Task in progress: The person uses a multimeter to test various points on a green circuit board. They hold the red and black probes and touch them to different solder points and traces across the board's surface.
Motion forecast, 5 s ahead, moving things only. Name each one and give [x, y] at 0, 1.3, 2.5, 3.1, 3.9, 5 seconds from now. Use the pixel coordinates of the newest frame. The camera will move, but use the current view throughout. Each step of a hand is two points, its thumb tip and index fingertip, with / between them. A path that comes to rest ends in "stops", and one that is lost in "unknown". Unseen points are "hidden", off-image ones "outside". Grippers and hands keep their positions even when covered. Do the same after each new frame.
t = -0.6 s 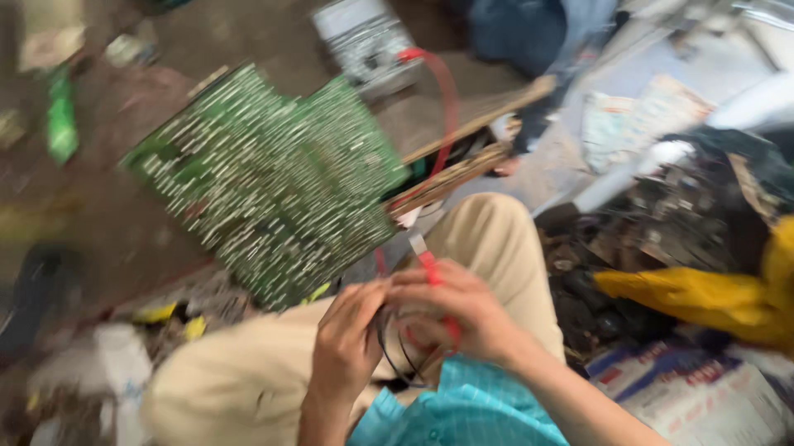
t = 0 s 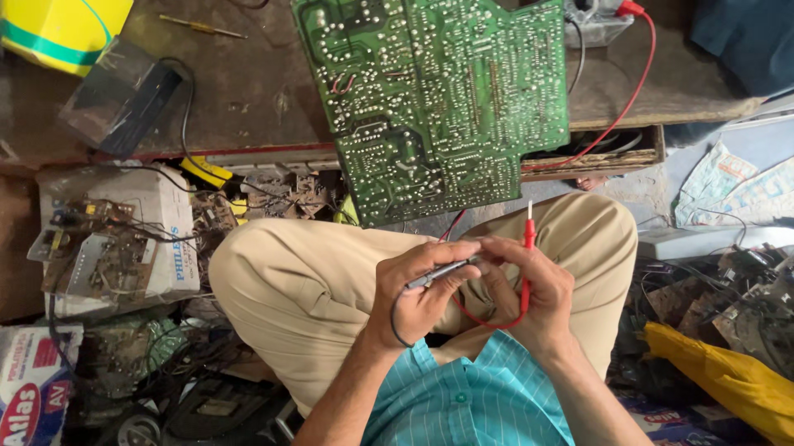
red multimeter probe: [527, 258] hidden [468, 183] [468, 171] [465, 137] [473, 161]
black multimeter probe: [440, 271] [292, 170] [372, 161] [351, 150] stops
left hand: [474, 268]/[470, 245] [330, 143]/[311, 131] [407, 155]/[395, 134] [389, 136]/[375, 119] [389, 134]/[377, 116] [391, 134]/[382, 119]
right hand: [485, 266]/[490, 244] [504, 241]/[512, 210] [457, 181]/[460, 163] [454, 168]/[453, 159] [424, 150]/[432, 145] [429, 166]/[450, 178]

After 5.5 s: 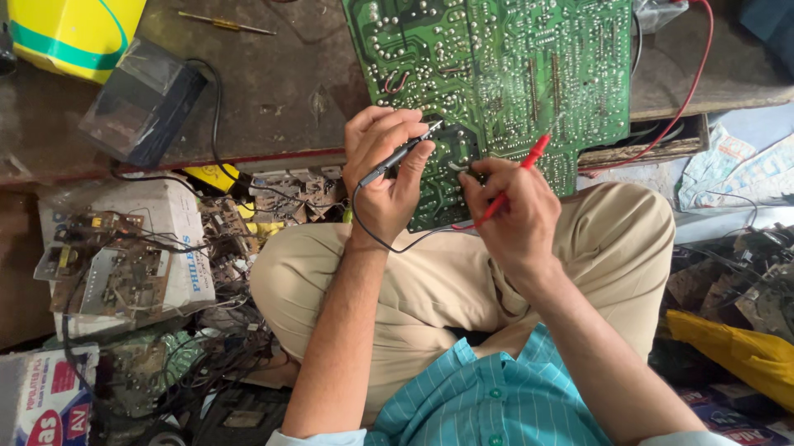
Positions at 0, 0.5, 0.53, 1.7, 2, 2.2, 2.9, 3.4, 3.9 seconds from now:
red multimeter probe: [517, 173] [508, 189] [511, 189] [506, 184] [497, 184] [497, 183] [509, 172] [500, 172] [519, 179]
black multimeter probe: [393, 160] [418, 173] stops
left hand: [433, 142]/[423, 126] [459, 167]/[447, 148] [459, 169]/[449, 149] [457, 157]/[447, 137] [456, 157]/[446, 137] [455, 156]/[443, 137] [457, 161]/[445, 141] [457, 162]/[446, 139] [458, 167]/[446, 147]
right hand: [466, 177]/[493, 190] [531, 198]/[512, 170] [528, 195]/[510, 172] [495, 184]/[500, 167] [491, 184]/[490, 170] [489, 182]/[487, 168] [499, 166]/[501, 150] [491, 169]/[488, 157] [507, 172]/[507, 159]

